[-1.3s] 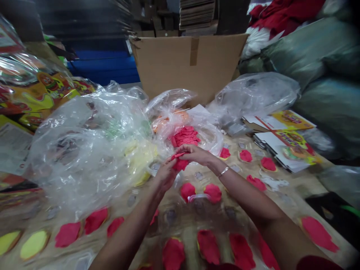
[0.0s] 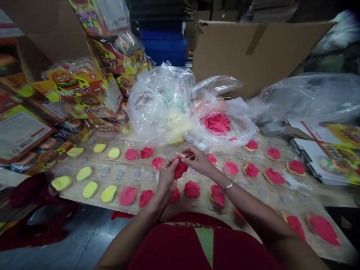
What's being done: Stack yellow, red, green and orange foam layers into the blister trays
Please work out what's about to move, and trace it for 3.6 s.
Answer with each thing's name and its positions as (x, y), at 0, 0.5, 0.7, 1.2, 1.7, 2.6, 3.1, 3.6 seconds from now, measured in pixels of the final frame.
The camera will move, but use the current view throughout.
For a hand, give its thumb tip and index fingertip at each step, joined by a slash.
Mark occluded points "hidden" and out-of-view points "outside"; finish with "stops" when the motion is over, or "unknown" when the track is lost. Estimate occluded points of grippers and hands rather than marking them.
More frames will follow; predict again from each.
red foam slice: (180, 168) (170, 174) (165, 179) (128, 204) (102, 198) (110, 186) stops
left hand: (181, 159)/(178, 158) (171, 169)/(164, 169) (170, 174)/(162, 169) (122, 196)/(122, 193) (100, 199)/(99, 193) unknown
right hand: (182, 160)/(182, 155) (175, 171)/(173, 170) (170, 177)/(169, 172) (133, 203)/(134, 197) (113, 191)/(107, 187) unknown

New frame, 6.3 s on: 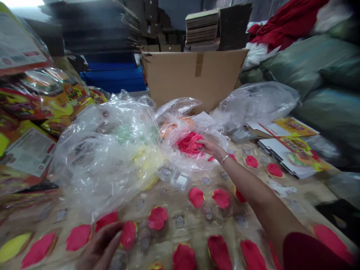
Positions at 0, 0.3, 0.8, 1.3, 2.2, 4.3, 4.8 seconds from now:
red foam slice: hidden (163, 198) outside outside outside stops
red foam slice: (196, 141) (174, 183) (166, 209) (170, 208) (124, 264) hidden hidden
left hand: (119, 232)/(119, 224) (161, 205)/(162, 196) outside outside outside unknown
right hand: (195, 143)/(195, 143) (167, 199)/(163, 195) (149, 234)/(151, 228) (156, 232)/(157, 225) outside (192, 136)/(193, 134) (202, 135)/(201, 136)

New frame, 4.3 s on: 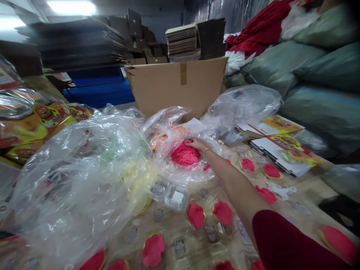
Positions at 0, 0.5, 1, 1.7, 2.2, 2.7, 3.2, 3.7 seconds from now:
red foam slice: hidden hidden (165, 189) outside outside outside outside outside
red foam slice: hidden (198, 142) (177, 177) (125, 252) outside (154, 257) (155, 250) outside
right hand: (185, 145)/(186, 142) (195, 142)/(194, 143) (170, 177)/(167, 178) (119, 260)/(125, 255) outside/(135, 269) (148, 266)/(152, 252) (148, 255)/(154, 245) outside

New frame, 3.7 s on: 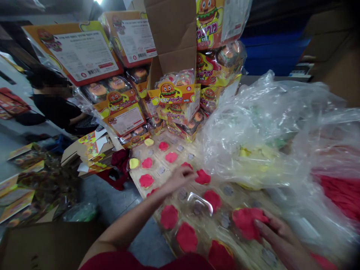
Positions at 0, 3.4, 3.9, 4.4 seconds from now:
red foam slice: hidden hidden outside (282, 203)
right hand: (246, 218)/(240, 220) outside outside (339, 221)/(321, 214)

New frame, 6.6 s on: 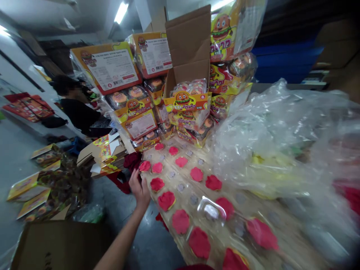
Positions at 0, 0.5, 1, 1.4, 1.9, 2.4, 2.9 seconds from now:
left hand: (145, 179)/(140, 170) (184, 224)/(178, 204) (189, 222)/(183, 203) (191, 229)/(185, 207) (194, 229)/(185, 205) (193, 230)/(186, 206) (195, 232)/(185, 207)

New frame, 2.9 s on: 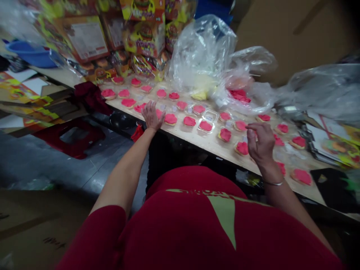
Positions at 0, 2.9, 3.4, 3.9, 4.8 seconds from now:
clear bag of red foam slices: (241, 95) hidden (243, 79) stops
large clear bag of yellow foam slices: (200, 64) (200, 64) (198, 84) (200, 88) (194, 90)
left hand: (165, 113)/(156, 102) (186, 57)/(177, 26) (213, 87)/(212, 78) (204, 56)/(206, 57) (197, 68)/(193, 69)

